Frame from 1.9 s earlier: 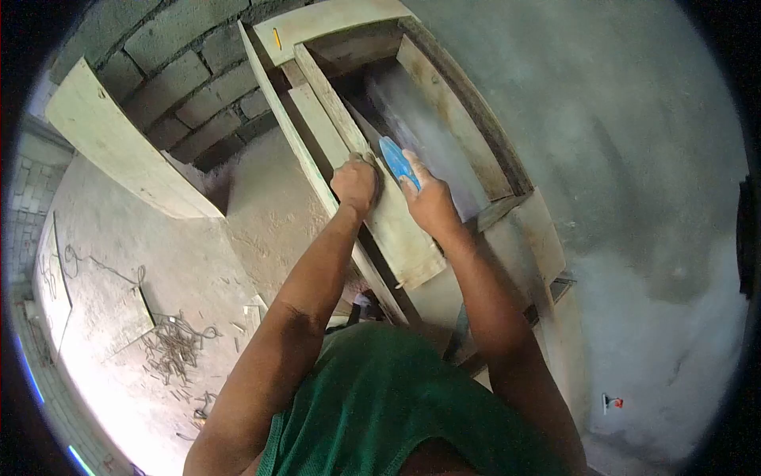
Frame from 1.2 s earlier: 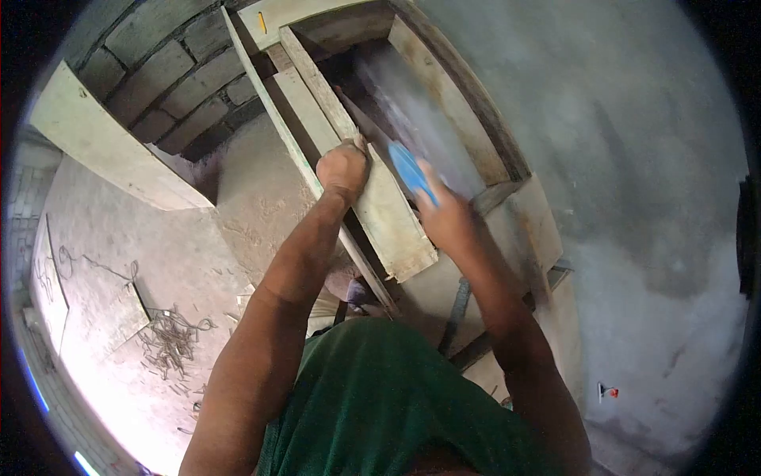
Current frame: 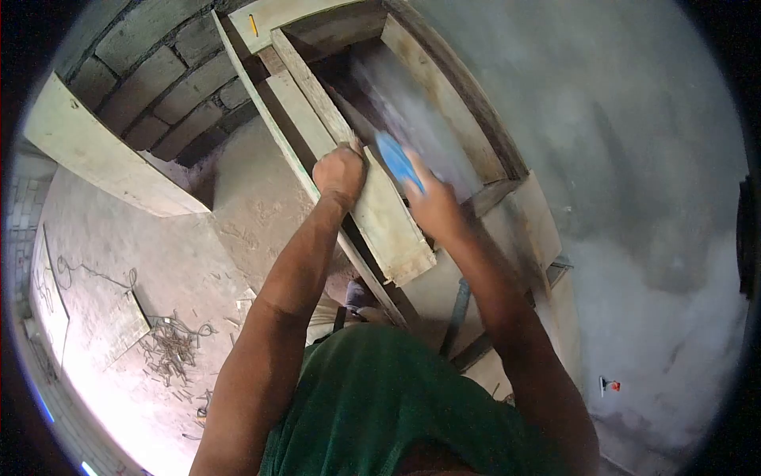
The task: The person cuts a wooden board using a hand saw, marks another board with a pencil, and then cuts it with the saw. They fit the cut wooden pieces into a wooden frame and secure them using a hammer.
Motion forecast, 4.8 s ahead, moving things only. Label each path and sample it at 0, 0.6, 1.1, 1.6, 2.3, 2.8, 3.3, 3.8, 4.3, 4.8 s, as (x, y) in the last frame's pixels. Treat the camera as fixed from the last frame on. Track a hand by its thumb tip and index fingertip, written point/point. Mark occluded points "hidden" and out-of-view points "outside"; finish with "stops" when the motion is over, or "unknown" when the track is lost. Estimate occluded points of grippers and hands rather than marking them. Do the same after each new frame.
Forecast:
hand saw with blue handle: (380, 140) (421, 187) (366, 129) (433, 198) (392, 150) (450, 221) (445, 210) (391, 143) (376, 127) (394, 153)
right hand: (407, 178)/(409, 147) (455, 235)/(455, 198) (385, 163)/(390, 129) (470, 250)/(471, 213) (419, 189)/(422, 157) (496, 280)/(497, 243) (488, 261)/(488, 225) (414, 177)/(417, 145) (390, 159)/(398, 129) (418, 199)/(426, 166)

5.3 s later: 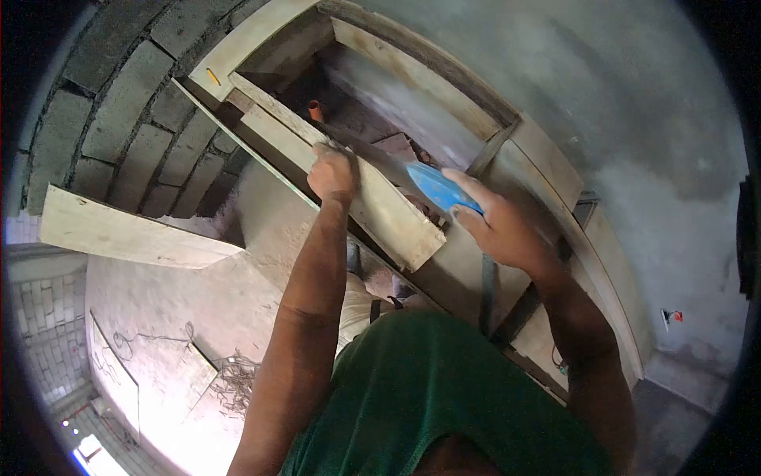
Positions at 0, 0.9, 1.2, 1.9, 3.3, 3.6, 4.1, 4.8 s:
hand saw with blue handle: (409, 174) (432, 194) (336, 133) (352, 138) (255, 5) (257, 38) (257, 102) (407, 165)
short plywood board: (391, 217) (390, 217) (390, 222) (390, 218) (261, 155) (307, 173) (319, 208) (414, 243)
left hand: (335, 151)/(327, 155) (330, 149)/(324, 153) (333, 146)/(322, 150) (333, 148)/(335, 160) (246, 36)/(245, 31) (255, 70)/(258, 69) (238, 181)/(231, 154) (389, 174)/(383, 166)
right hand: (461, 206)/(453, 165) (499, 228)/(484, 191) (361, 156)/(356, 127) (381, 161)/(376, 130) (255, 28)/(270, 2) (264, 52)/(268, 27) (276, 199)/(266, 133) (430, 197)/(436, 171)

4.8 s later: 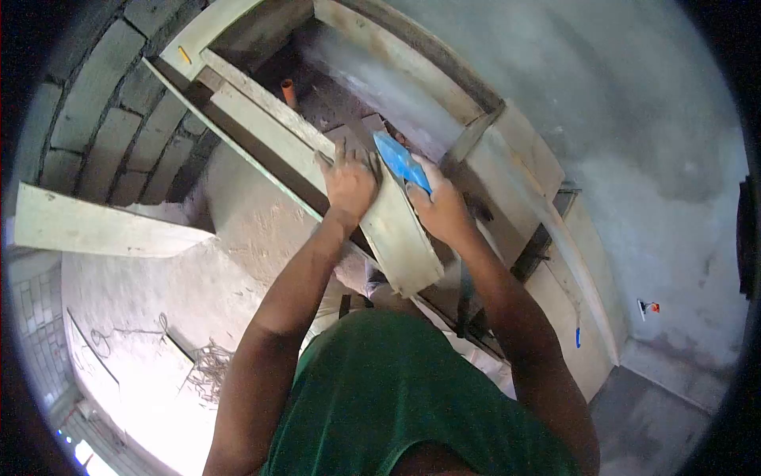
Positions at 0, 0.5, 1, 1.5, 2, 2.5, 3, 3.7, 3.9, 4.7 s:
hand saw with blue handle: (388, 148) (449, 231) (450, 232) (432, 211) (412, 178) (396, 152) (393, 152) (422, 195) (461, 259) (397, 159)
right hand: (412, 182)/(418, 155) (497, 285)/(500, 261) (494, 283)/(506, 257) (470, 262)/(479, 238) (437, 219)/(447, 202) (416, 192)/(428, 179) (410, 189)/(421, 177) (446, 237)/(456, 224) (496, 308)/(501, 287) (413, 195)/(424, 190)

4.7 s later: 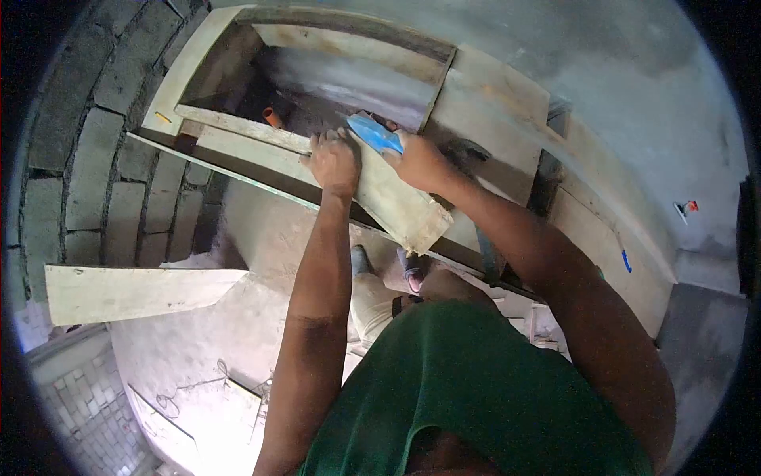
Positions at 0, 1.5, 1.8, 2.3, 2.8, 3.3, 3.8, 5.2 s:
hand saw with blue handle: (360, 126) (374, 138) (350, 125) (390, 150) (334, 124) (376, 162) (380, 71) (576, 204)
short plywood board: (396, 199) (404, 200) (388, 192) (399, 199) (378, 206) (385, 201) (409, 191) (283, 149)
left hand: (343, 132)/(336, 135) (356, 148)/(350, 148) (341, 140)/(334, 132) (345, 135)/(332, 132) (334, 142)/(318, 130) (380, 159)/(366, 153) (369, 145)/(370, 139) (224, 132)/(239, 127)
right hand: (386, 153)/(398, 146) (406, 169)/(411, 154) (397, 163)/(404, 149) (426, 184)/(433, 170) (376, 162)/(380, 152) (413, 199)/(412, 173) (484, 222)/(507, 188) (524, 220)/(548, 211)

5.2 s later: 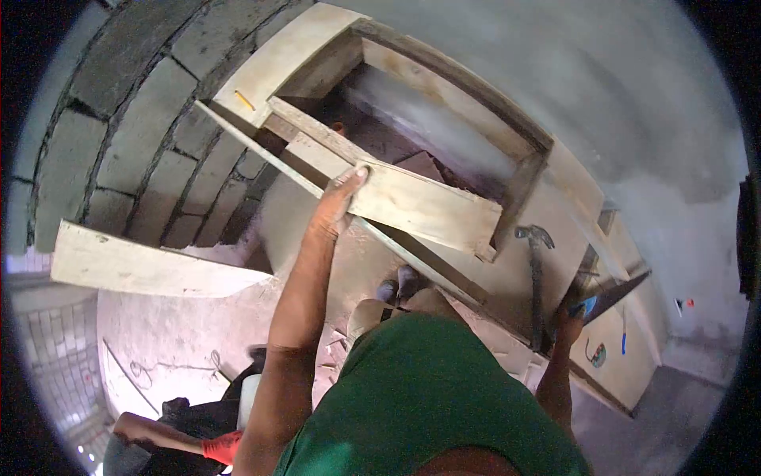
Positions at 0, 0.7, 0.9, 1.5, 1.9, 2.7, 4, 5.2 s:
hand saw with blue handle: (606, 297) (601, 274) (615, 272) (618, 282) (612, 285) (549, 231) stops
short plywood board: (422, 209) (317, 141) (303, 136) (327, 155) (311, 159) (324, 147) (277, 123) (276, 131)
left hand: (365, 168)/(373, 164) (262, 122)/(264, 118) (254, 111)/(266, 102) (283, 125)/(291, 125) (255, 151)/(266, 144) (262, 110)/(270, 108) (253, 105)/(254, 103) (255, 110)/(257, 109)
right hand: (565, 303)/(584, 298) (551, 289)/(564, 288) (567, 296)/(577, 304) (586, 296)/(592, 317) (585, 294)/(583, 301) (563, 273)/(571, 273) (303, 137)/(319, 127) (304, 152)/(314, 144)

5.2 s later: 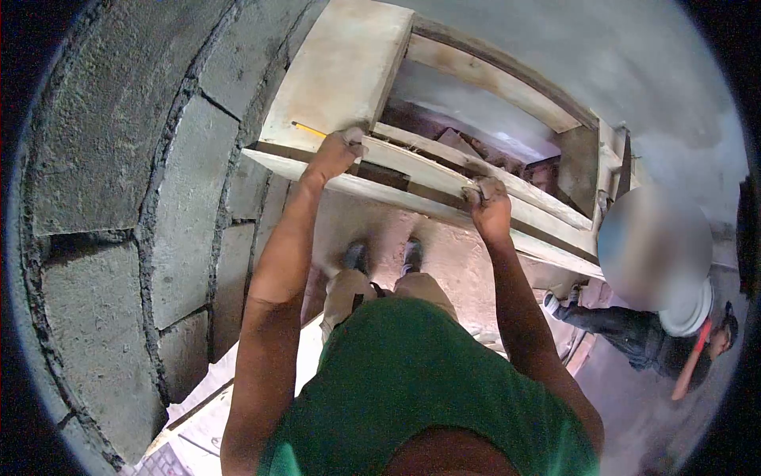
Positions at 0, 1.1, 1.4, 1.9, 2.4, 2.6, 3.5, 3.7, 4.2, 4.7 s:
short plywood board: (414, 168) (384, 151) (402, 162) (403, 163) stops
yellow pencil: (309, 129) (314, 76) (448, 184) (433, 203) (418, 196) (417, 195) (419, 195) (419, 195) (421, 193) (449, 202)
left hand: (362, 145)/(359, 142) (367, 147)/(361, 132) stops
right hand: (468, 188)/(475, 178) (320, 94)/(330, 88) (437, 187)/(431, 179) (426, 200)/(422, 180) (416, 198)/(414, 183) (414, 198)/(414, 180) (411, 192)/(413, 177) (412, 192)/(414, 176) (412, 191)/(413, 174) (445, 207)/(441, 184)

